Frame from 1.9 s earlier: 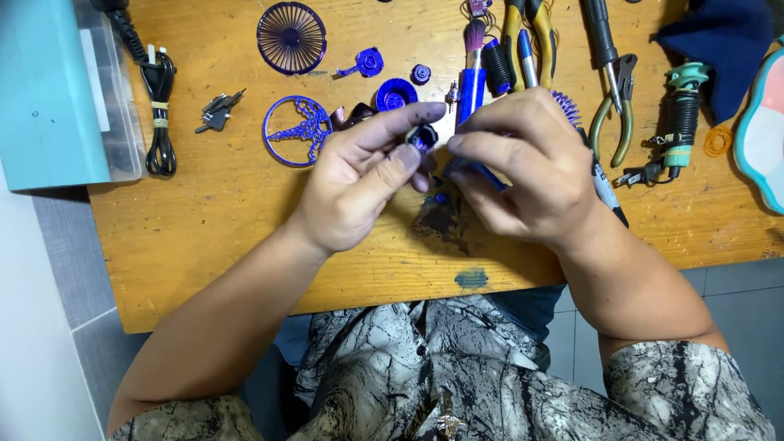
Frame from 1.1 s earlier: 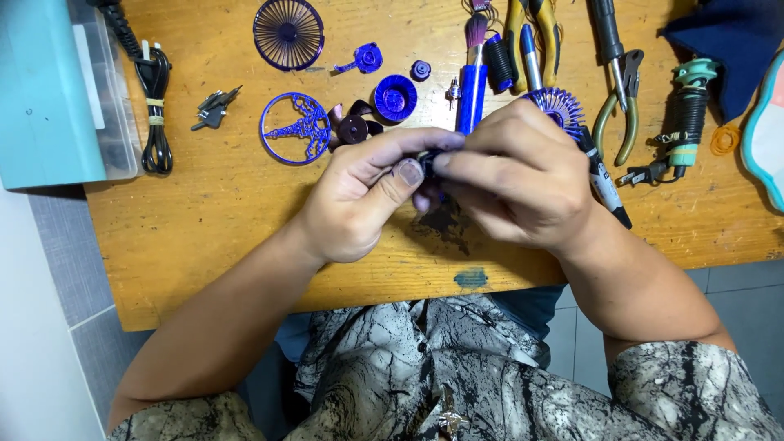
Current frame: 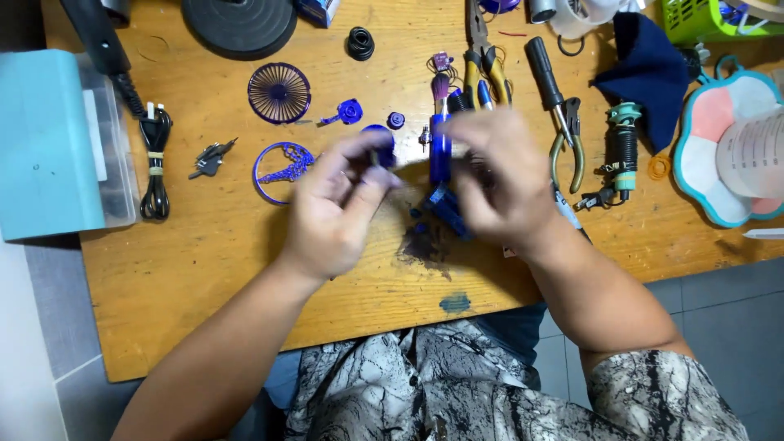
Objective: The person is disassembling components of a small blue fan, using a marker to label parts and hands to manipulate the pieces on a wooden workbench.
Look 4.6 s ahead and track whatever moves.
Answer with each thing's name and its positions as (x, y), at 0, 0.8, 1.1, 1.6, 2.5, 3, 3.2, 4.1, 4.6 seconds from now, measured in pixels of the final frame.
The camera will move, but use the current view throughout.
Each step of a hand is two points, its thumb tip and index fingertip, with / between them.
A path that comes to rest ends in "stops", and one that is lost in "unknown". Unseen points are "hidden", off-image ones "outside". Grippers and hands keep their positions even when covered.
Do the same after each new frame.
small blue motor housing with yellow band: (379, 156) (383, 148) (399, 162) (410, 173) (408, 175) (411, 176) (411, 177) (418, 183) (420, 186)
small metal motor rotor: (424, 137) (441, 139) (447, 139) (437, 170) (429, 181) (428, 183) (426, 182) hidden hidden
left hand: (378, 169)/(390, 138) (377, 159)/(385, 126) (392, 174)/(402, 137) (406, 186)/(416, 156) (397, 181)/(412, 152) (403, 185)/(418, 156) (405, 184)/(418, 155) (417, 192)/(422, 161) (424, 202)/(419, 160)
right hand: (455, 150)/(439, 129) (427, 151)/(425, 133) (452, 151)/(456, 140) (449, 169)/(454, 163) (435, 184)/(440, 180) (433, 185)/(435, 184) (432, 184)/(432, 184) (435, 183)/(435, 185) (442, 176)/(442, 176)

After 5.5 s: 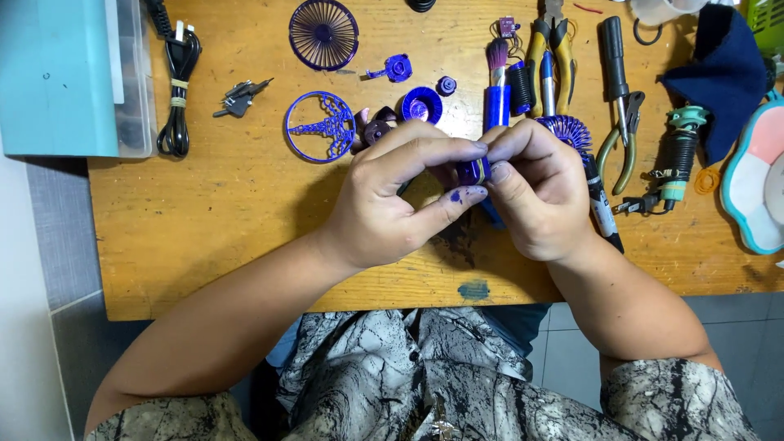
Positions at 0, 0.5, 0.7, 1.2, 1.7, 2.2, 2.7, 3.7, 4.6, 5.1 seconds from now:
small blue motor housing with yellow band: (473, 170) (470, 179) (469, 172) (463, 152) (470, 159) (471, 160) (471, 166) (471, 164) (463, 148) (391, 83)
left hand: (477, 191)/(479, 150) (475, 195)/(476, 152) (476, 190)/(479, 144) (458, 174)/(467, 127) (464, 173)/(476, 131) (465, 175)/(475, 137) (470, 176)/(480, 141) (466, 176)/(473, 142) (460, 160)/(458, 129) (396, 103)/(390, 65)
right hand: (495, 166)/(492, 161) (490, 176)/(489, 174) (491, 171)/(490, 168) (493, 173)/(503, 137) (497, 161)/(496, 155) (495, 157)/(491, 159) (490, 160)/(490, 164) (495, 160)/(493, 160) (494, 152)/(485, 145) (519, 114)/(521, 77)

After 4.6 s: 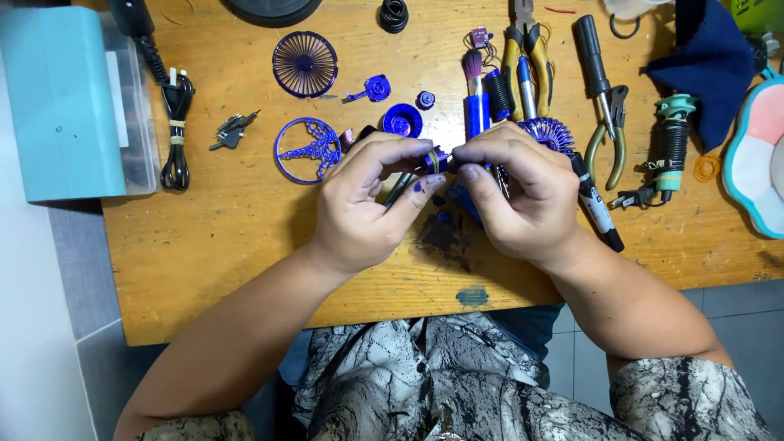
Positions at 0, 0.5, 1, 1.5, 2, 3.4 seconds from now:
small blue motor housing with yellow band: (435, 160) (363, 105) (349, 89) (381, 127) (419, 202) (422, 166)
small round blue end cap: (425, 99) (425, 99) (425, 99) (437, 105) (472, 138) hidden
left hand: (433, 173)/(427, 144) (370, 124)/(361, 89) (348, 104)/(340, 64) (394, 144)/(406, 126) (418, 210)/(433, 183) (417, 174)/(430, 154)
right hand: (465, 162)/(457, 156) (489, 123)/(486, 88) (454, 129)/(439, 96) (437, 115)/(434, 89) (474, 154)/(482, 123) (459, 205)/(462, 160)

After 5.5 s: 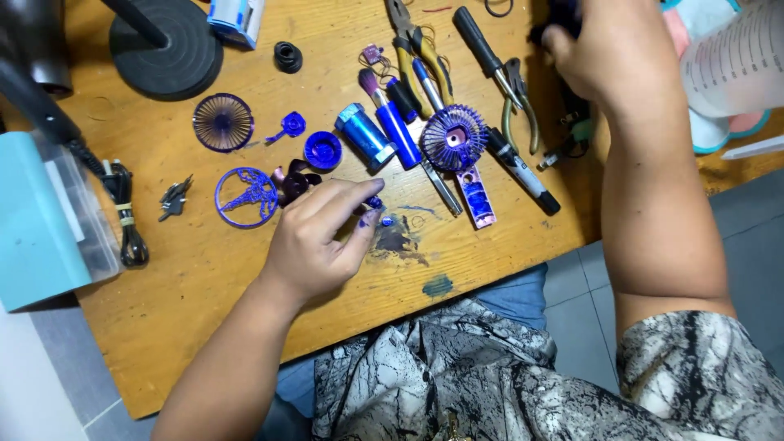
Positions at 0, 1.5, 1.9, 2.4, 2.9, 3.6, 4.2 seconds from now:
small blue motor housing with yellow band: (372, 203) hidden hidden (372, 178) hidden hidden hidden
dark navy cloth: hidden (338, 214) (339, 205) (358, 220) (365, 216) (360, 222) (351, 229)
left hand: (374, 211)/(380, 186) (356, 207)/(369, 177) (324, 190)/(280, 126) (360, 197)/(359, 152) (367, 190)/(367, 172) (367, 199)/(370, 195) (371, 204)/(368, 222)

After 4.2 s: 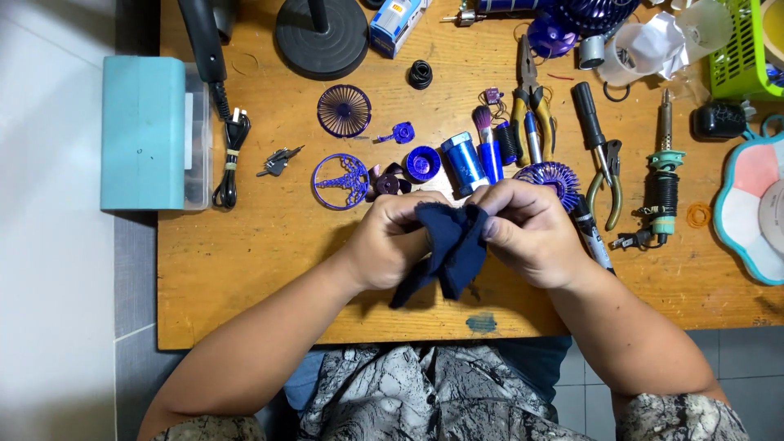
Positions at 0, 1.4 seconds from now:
left hand: (462, 229)/(453, 243) (456, 227)/(459, 228)
right hand: (478, 224)/(476, 226) outside

